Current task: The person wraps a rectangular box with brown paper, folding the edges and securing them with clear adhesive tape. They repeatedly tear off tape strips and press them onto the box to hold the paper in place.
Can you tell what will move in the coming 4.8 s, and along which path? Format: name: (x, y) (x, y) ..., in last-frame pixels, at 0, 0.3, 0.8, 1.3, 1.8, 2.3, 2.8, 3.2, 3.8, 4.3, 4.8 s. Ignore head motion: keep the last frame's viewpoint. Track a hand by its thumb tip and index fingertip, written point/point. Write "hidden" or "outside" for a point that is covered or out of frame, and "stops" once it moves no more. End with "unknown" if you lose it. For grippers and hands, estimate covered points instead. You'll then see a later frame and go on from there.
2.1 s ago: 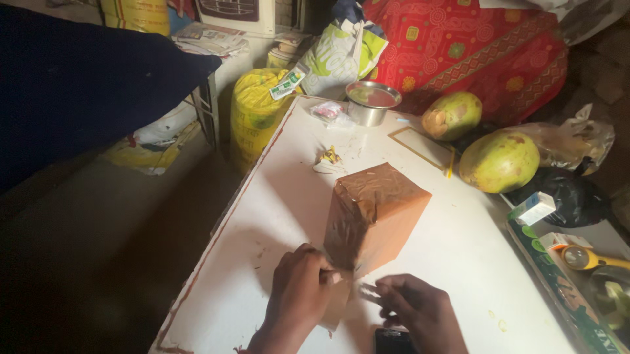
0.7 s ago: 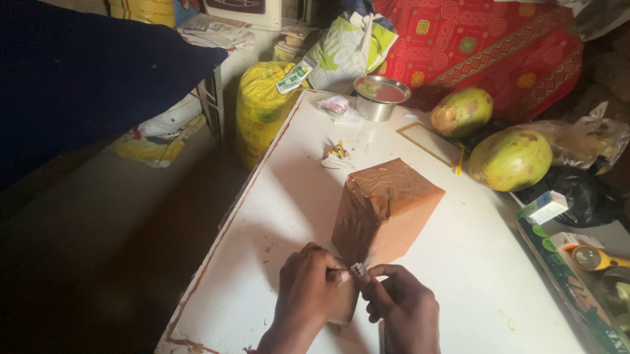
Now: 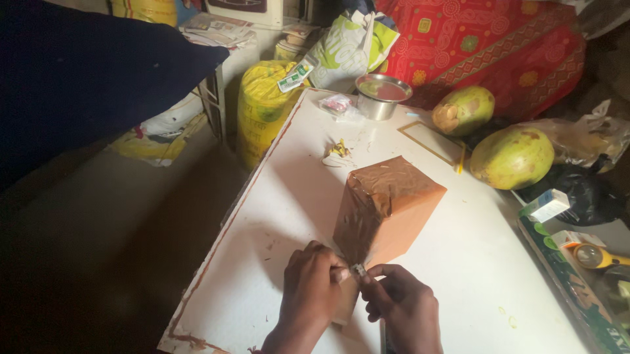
roll of brown packing tape: (344, 299) (344, 300) (347, 298) (345, 300) (348, 297) (340, 291) (334, 291) (315, 259) (308, 242) stops
double-edge razor blade: (359, 272) (359, 273) (358, 270) (354, 276) (358, 270) (406, 291) (431, 288) stops
small strip of brown tape: hidden hidden hidden hidden hidden (340, 257) (318, 248) (289, 227) (363, 252) (394, 251) (395, 202)
left hand: (341, 272)/(339, 271) (343, 271)/(337, 267) (344, 268)/(337, 268) (341, 268)/(336, 266) (342, 269)/(337, 265) (338, 254)/(327, 251) (315, 245)/(319, 252) (283, 225)/(294, 232) (351, 253)/(352, 254) (392, 263)/(386, 258) (386, 205)/(391, 195)
right hand: (366, 276)/(369, 279) (365, 278)/(368, 278) (363, 274)/(368, 275) (357, 278)/(362, 276) (361, 275)/(364, 272) (420, 290)/(416, 287) (370, 306)/(376, 288) (327, 306)/(310, 284) (381, 251)/(373, 234) (399, 250)/(398, 253) (411, 203)/(401, 201)

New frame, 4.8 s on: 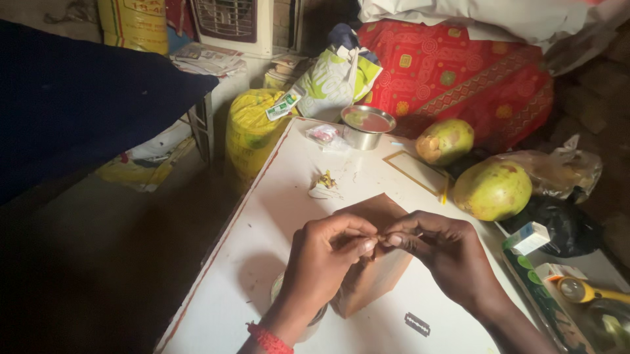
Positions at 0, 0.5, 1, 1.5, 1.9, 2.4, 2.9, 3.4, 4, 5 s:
left hand: (372, 242)/(376, 232) (365, 242)/(372, 234) (372, 242)/(370, 230) (369, 238)/(369, 231) (366, 234)/(365, 228) (369, 237)/(366, 233) (372, 238)/(370, 235) (373, 240)/(371, 238) (368, 245)/(364, 239) (362, 239)/(358, 233)
right hand: (396, 239)/(386, 237) (397, 255)/(390, 242) (392, 250)/(391, 238) (393, 244)/(390, 230) (390, 244)/(395, 223) (386, 246)/(387, 235) (386, 246)/(385, 241) (384, 252)/(380, 241) (382, 250)/(381, 242) (413, 263)/(397, 244)

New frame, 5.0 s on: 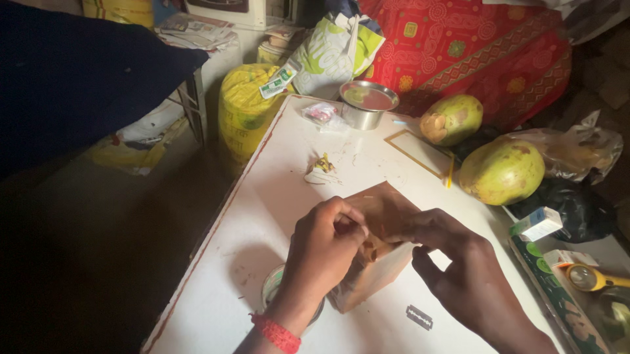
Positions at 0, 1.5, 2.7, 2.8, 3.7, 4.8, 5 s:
roll of brown packing tape: (283, 296) (283, 296) (382, 339) (399, 342) (402, 341) (330, 336) (327, 330)
left hand: (362, 229)/(357, 223) (321, 256)/(315, 228) (351, 333)/(362, 310) (370, 337)/(380, 308) (389, 352)/(393, 306) (318, 349)/(330, 300) (321, 341)/(325, 296)
right hand: (416, 254)/(399, 234) (422, 264)/(398, 236) (419, 344)/(402, 278) (434, 351)/(414, 277) (426, 342)/(411, 306) (343, 335)/(338, 295) (343, 330)/(339, 301)

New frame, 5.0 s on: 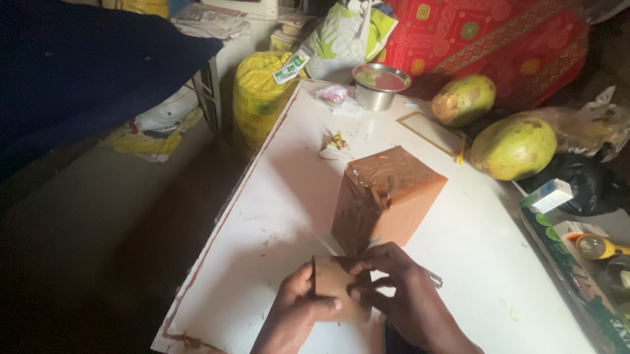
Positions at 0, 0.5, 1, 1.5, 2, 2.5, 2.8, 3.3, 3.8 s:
left hand: (335, 305)/(338, 267) (340, 294)/(339, 257) (341, 285)/(343, 272) (334, 289)/(338, 268) (337, 291)/(342, 261) (338, 291)/(336, 250) (337, 292)/(335, 251) (342, 294)/(340, 251) (342, 277)/(340, 280)
right hand: (356, 293)/(351, 267) (354, 287)/(361, 258) (357, 283)/(363, 260) (355, 282)/(362, 259) (354, 286)/(365, 264) (351, 288)/(346, 259) (356, 282)/(351, 252) (356, 284)/(366, 243) (355, 287)/(362, 258)

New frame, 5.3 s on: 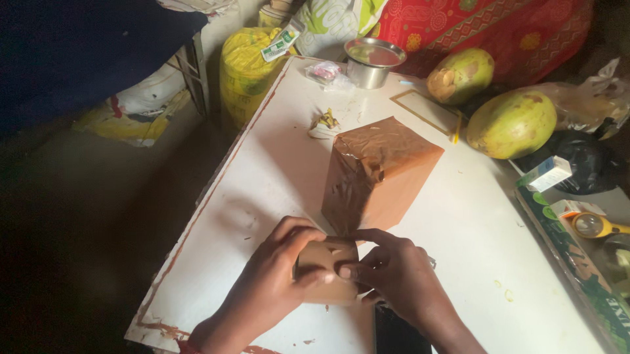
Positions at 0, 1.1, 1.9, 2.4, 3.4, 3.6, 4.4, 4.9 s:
roll of brown packing tape: (328, 271) (326, 270) (325, 271) (326, 273) (264, 229) stops
small strip of brown tape: hidden hidden (403, 244) (417, 218) (400, 207) (403, 213) (391, 216) (389, 227)
left hand: (327, 277)/(319, 240) (327, 279)/(321, 242) (329, 278)/(323, 240) (326, 283)/(314, 241) (411, 240)/(386, 201) (411, 228)/(396, 203) (376, 211)/(373, 203) (381, 217)/(378, 215)
right hand: (339, 265)/(349, 235) (354, 258)/(340, 244) (407, 244)/(402, 246) (426, 225)/(420, 220) (412, 226)/(415, 193) (411, 240)/(411, 191) (411, 238)/(409, 208) (395, 248)/(396, 219)

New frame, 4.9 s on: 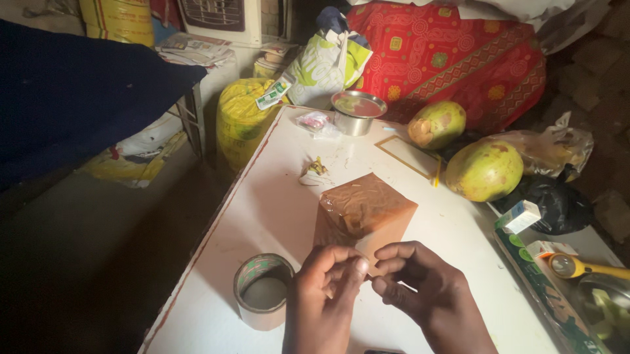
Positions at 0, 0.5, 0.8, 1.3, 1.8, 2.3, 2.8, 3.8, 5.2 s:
small strip of brown tape: (372, 270) (372, 268) (371, 257) (335, 234) (332, 238) (338, 235) (371, 244) (363, 216) (358, 224)
left hand: (364, 262)/(362, 259) (362, 265)/(359, 260) (361, 256)/(359, 254) (328, 236)/(322, 235) (329, 238)/(319, 235) (346, 243)/(333, 234) (365, 242)/(358, 238) (350, 205)/(341, 196) (340, 220)/(349, 214)
right hand: (378, 290)/(378, 262) (384, 283)/(381, 264) (382, 268)/(380, 254) (386, 243)/(374, 221) (390, 261)/(362, 234) (383, 254)/(378, 236) (380, 259)/(377, 247) (380, 218)/(370, 216) (388, 223)/(373, 211)

